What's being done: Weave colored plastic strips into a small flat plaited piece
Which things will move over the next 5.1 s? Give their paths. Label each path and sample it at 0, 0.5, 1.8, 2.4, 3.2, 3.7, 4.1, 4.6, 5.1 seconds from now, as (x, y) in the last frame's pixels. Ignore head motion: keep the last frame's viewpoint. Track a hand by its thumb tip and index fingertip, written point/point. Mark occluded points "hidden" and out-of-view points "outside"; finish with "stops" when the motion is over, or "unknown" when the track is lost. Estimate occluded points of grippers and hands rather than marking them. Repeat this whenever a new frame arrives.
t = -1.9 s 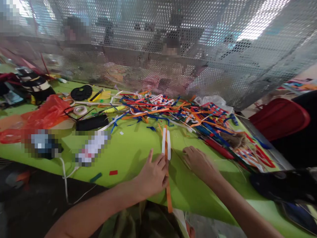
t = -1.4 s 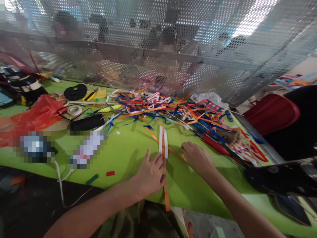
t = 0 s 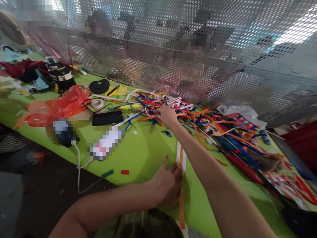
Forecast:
blue plastic strip: (155, 114) (200, 86) (197, 157) (192, 160) (176, 163) (180, 167) (180, 168) (178, 166) (177, 166)
left hand: (184, 187)/(184, 174) (183, 188)/(184, 173) (180, 188)/(182, 174) (181, 188)/(182, 172) (179, 187)/(181, 173) stops
right hand: (157, 114)/(156, 114) (192, 89)/(193, 93) (189, 144)/(191, 146) (188, 141)/(186, 141) (185, 164)/(184, 163) (186, 170)/(185, 170) (193, 168)/(184, 165) (189, 173)/(177, 165) (188, 172)/(177, 164)

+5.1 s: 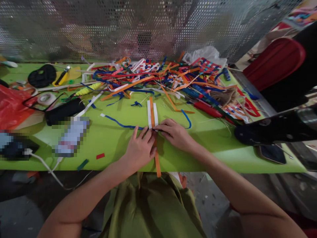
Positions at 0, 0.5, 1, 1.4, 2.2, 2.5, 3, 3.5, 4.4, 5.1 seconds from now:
right hand: (161, 130)/(150, 127) (162, 131)/(154, 127) (164, 131)/(155, 130) (169, 129)/(161, 127) (170, 130)/(170, 113) (182, 132)/(175, 123) (177, 130)/(171, 119) (163, 131)/(160, 130) (157, 126)/(161, 127) (158, 127)/(163, 125)

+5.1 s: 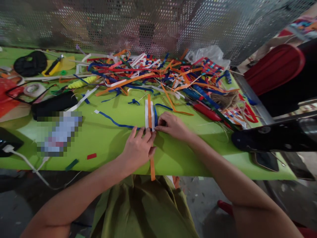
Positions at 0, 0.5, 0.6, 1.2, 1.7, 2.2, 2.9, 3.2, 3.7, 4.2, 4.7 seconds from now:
black flip-top water bottle: (276, 134) (276, 134) (276, 134) (276, 134) (276, 134) (276, 134) (276, 134) (276, 134) (292, 136) (236, 118) (168, 97)
right hand: (155, 127)/(160, 126) (155, 124)/(159, 122) (155, 119)/(158, 119) (152, 106)/(150, 97) (155, 108)/(153, 101) (152, 113)/(153, 101) (160, 111)/(159, 97) (232, 134)/(241, 115) (272, 143)/outside unknown

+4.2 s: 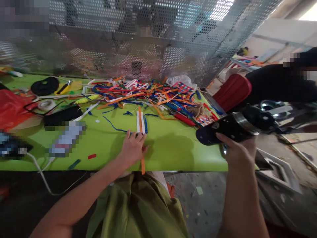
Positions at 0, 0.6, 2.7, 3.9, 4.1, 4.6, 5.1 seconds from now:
blue plastic strip: (144, 133) (144, 133) (144, 133) (144, 133) (144, 133) (132, 132) (133, 128)
black flip-top water bottle: (197, 120) (152, 107) stops
left hand: (146, 145)/(146, 135) (146, 144)/(145, 133) (92, 150)/(97, 146) (110, 153)/(114, 144) (117, 147)/(119, 140) (126, 135)/(127, 130) (134, 132)/(135, 131)

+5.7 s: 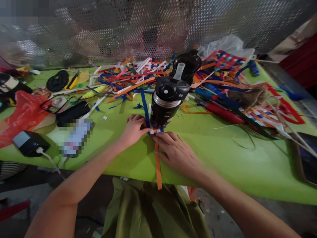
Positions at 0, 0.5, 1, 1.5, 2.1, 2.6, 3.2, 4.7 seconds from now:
blue plastic strip: (148, 124) (149, 123) (150, 121) (149, 120) (148, 114) (148, 113) (148, 117) (148, 120)
left hand: (150, 128)/(146, 128) (150, 128)/(146, 128) (151, 128)/(146, 125) (151, 128)/(147, 120) (152, 127)/(152, 120) stops

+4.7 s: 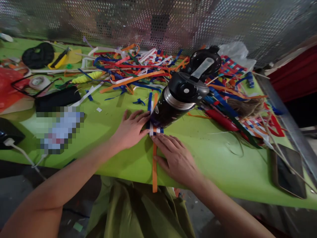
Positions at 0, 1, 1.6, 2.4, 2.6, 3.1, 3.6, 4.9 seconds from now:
left hand: (148, 128)/(151, 118) (149, 128)/(151, 117) (151, 133)/(150, 130) (144, 130)/(151, 127) (145, 129)/(150, 127) (143, 134)/(150, 128) (147, 138)/(150, 129) (152, 148)/(160, 132)
right hand: (154, 154)/(150, 136) (155, 146)/(152, 133) (156, 154)/(154, 138) (152, 153)/(150, 136) (152, 153)/(149, 137) (154, 153)/(150, 138) (154, 153)/(150, 138) (159, 154)/(157, 146)

